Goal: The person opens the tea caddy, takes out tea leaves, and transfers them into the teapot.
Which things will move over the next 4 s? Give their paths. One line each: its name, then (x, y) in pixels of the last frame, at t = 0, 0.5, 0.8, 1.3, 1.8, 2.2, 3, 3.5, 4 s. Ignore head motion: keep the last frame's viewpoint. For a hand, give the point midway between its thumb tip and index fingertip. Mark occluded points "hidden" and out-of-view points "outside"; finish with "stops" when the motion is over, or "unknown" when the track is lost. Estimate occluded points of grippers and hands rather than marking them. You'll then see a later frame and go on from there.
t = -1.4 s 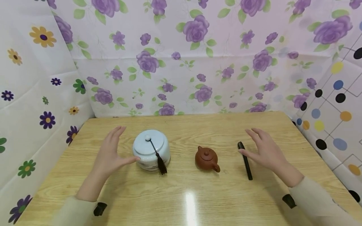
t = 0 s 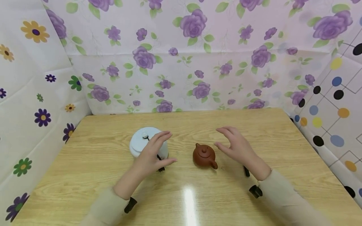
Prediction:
small brown clay teapot lid: (204, 151) (204, 151) (204, 151) (204, 151) (204, 150) (204, 150) (207, 152) (211, 172) (209, 189)
left hand: (172, 146) (184, 148) (188, 149) (194, 149) (198, 151) stops
right hand: (213, 136) (207, 142) (204, 145) (201, 149) (200, 150) (201, 149) (205, 151) (208, 169) (205, 187)

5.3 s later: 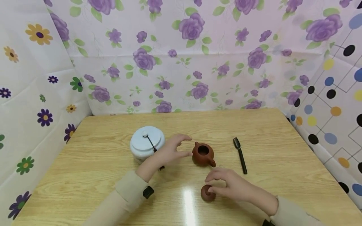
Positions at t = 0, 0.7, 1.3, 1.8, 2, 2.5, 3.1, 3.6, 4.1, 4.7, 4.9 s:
left hand: (190, 145) (164, 120) (143, 117) (144, 124) (145, 126) (147, 131) stops
right hand: (204, 184) (191, 160) (175, 142) (164, 134) (160, 134) (158, 136) stops

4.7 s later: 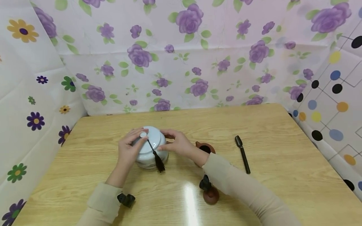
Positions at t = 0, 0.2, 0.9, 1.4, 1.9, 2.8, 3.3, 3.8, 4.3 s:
white tea caddy lid with tassel: (147, 139) (146, 139) (146, 138) (145, 137) (142, 137) (137, 160) (143, 183) (149, 193) (155, 193)
left hand: (147, 134) (147, 134) (145, 134) (143, 133) (140, 132) (135, 154) (140, 175) (149, 184) (157, 186)

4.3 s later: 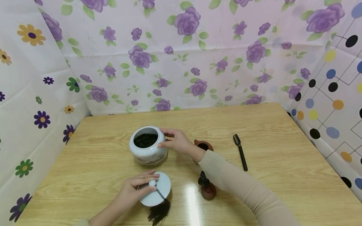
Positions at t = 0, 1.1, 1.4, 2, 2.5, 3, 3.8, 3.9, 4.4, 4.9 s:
left hand: (156, 181) (158, 180) (159, 181) (160, 181) (155, 169) (145, 151) (138, 139) stops
right hand: (157, 136) (157, 136) (157, 136) (163, 134) (179, 132) (202, 133) (230, 142) (232, 144) (237, 153) (239, 158)

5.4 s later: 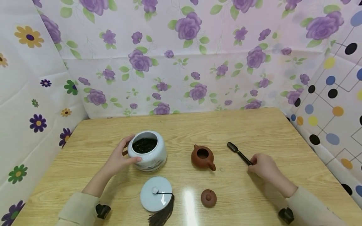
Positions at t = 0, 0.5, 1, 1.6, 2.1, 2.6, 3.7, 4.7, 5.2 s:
dark wooden tea scoop: (242, 156) (239, 151) (236, 158) (236, 158) (237, 150) (241, 139) (210, 122) (168, 128) (156, 131)
right hand: (246, 165) (245, 153) (241, 157) (238, 164) (239, 150) (243, 134) (216, 113) (173, 119) (157, 125)

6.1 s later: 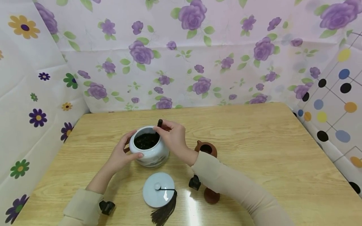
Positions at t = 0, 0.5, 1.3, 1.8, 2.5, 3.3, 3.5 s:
dark wooden tea scoop: (158, 131) (157, 132) (160, 133) (161, 132) (164, 130) (167, 126) (170, 126)
scoopful of dark tea leaves: hidden hidden (148, 144) (149, 143) (152, 141) (154, 136) (156, 135)
right hand: (153, 126) (153, 129) (161, 124) (163, 123) (166, 120) (173, 115) (176, 115)

